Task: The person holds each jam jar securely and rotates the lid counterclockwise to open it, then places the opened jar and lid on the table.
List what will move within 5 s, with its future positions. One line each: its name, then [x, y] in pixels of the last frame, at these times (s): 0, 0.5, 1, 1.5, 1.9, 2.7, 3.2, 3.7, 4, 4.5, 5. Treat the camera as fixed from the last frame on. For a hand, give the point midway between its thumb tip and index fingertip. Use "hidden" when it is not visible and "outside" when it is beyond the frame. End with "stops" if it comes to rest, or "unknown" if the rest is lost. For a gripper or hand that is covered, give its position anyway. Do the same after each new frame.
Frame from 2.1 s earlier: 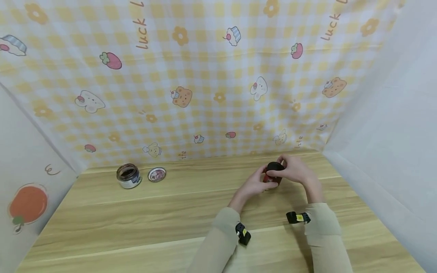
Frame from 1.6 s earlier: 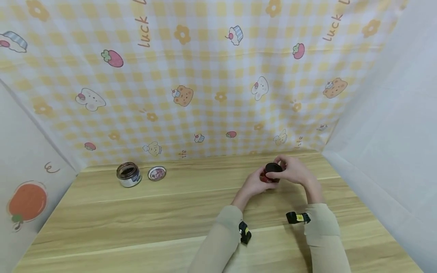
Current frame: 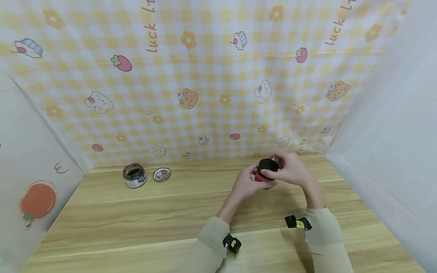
red-labeled jam jar: [265, 174] [255, 173] [245, 169] [236, 171] [229, 174] [227, 178] [227, 184] [226, 189] [226, 195] [224, 205] [222, 210]
black jar lid: [268, 165] [258, 163] [248, 158] [239, 160] [233, 164] [230, 167] [229, 171] [228, 175] [228, 179] [226, 187] [225, 193]
left hand: [271, 177] [261, 176] [251, 170] [241, 171] [234, 175] [232, 180] [230, 186] [229, 192] [226, 199] [221, 209] [225, 206]
right hand: [263, 167] [252, 165] [242, 161] [232, 163] [226, 168] [223, 171] [222, 174] [221, 178] [221, 182] [220, 192] [219, 197]

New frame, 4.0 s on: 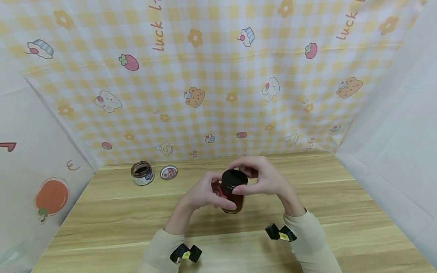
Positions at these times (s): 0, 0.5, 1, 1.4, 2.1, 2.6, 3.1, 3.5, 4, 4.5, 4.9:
red-labeled jam jar: [232, 194] [231, 204] [229, 210] [228, 205] [232, 181] [230, 172] [231, 174] [233, 177] [236, 182] [237, 186] [237, 191]
black jar lid: [234, 178] [232, 186] [232, 192] [231, 189] [234, 165] [234, 160] [236, 163] [237, 165] [238, 168] [239, 170] [241, 171]
left hand: [233, 198] [228, 209] [231, 206] [230, 206] [238, 181] [234, 173] [236, 175] [237, 179] [239, 184] [240, 188] [243, 192]
right hand: [228, 182] [226, 191] [225, 197] [225, 189] [238, 166] [231, 164] [230, 167] [232, 169] [233, 172] stops

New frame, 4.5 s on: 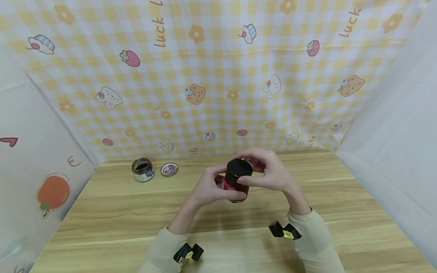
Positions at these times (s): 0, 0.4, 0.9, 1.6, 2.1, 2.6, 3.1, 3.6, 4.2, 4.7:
red-labeled jam jar: [237, 184] [238, 188] [236, 186] [233, 181] [229, 177] [227, 177] [219, 172] [212, 172] [201, 169] [196, 167]
black jar lid: [240, 168] [242, 168] [241, 162] [245, 154] [246, 151] [242, 154] [237, 155] [231, 159] [223, 164] [221, 167]
left hand: [240, 186] [243, 189] [241, 188] [237, 184] [233, 180] [231, 179] [222, 175] [215, 172] [203, 169] [197, 168]
right hand: [234, 171] [236, 170] [237, 165] [241, 156] [243, 154] [239, 156] [234, 156] [227, 161] [220, 165] [218, 168]

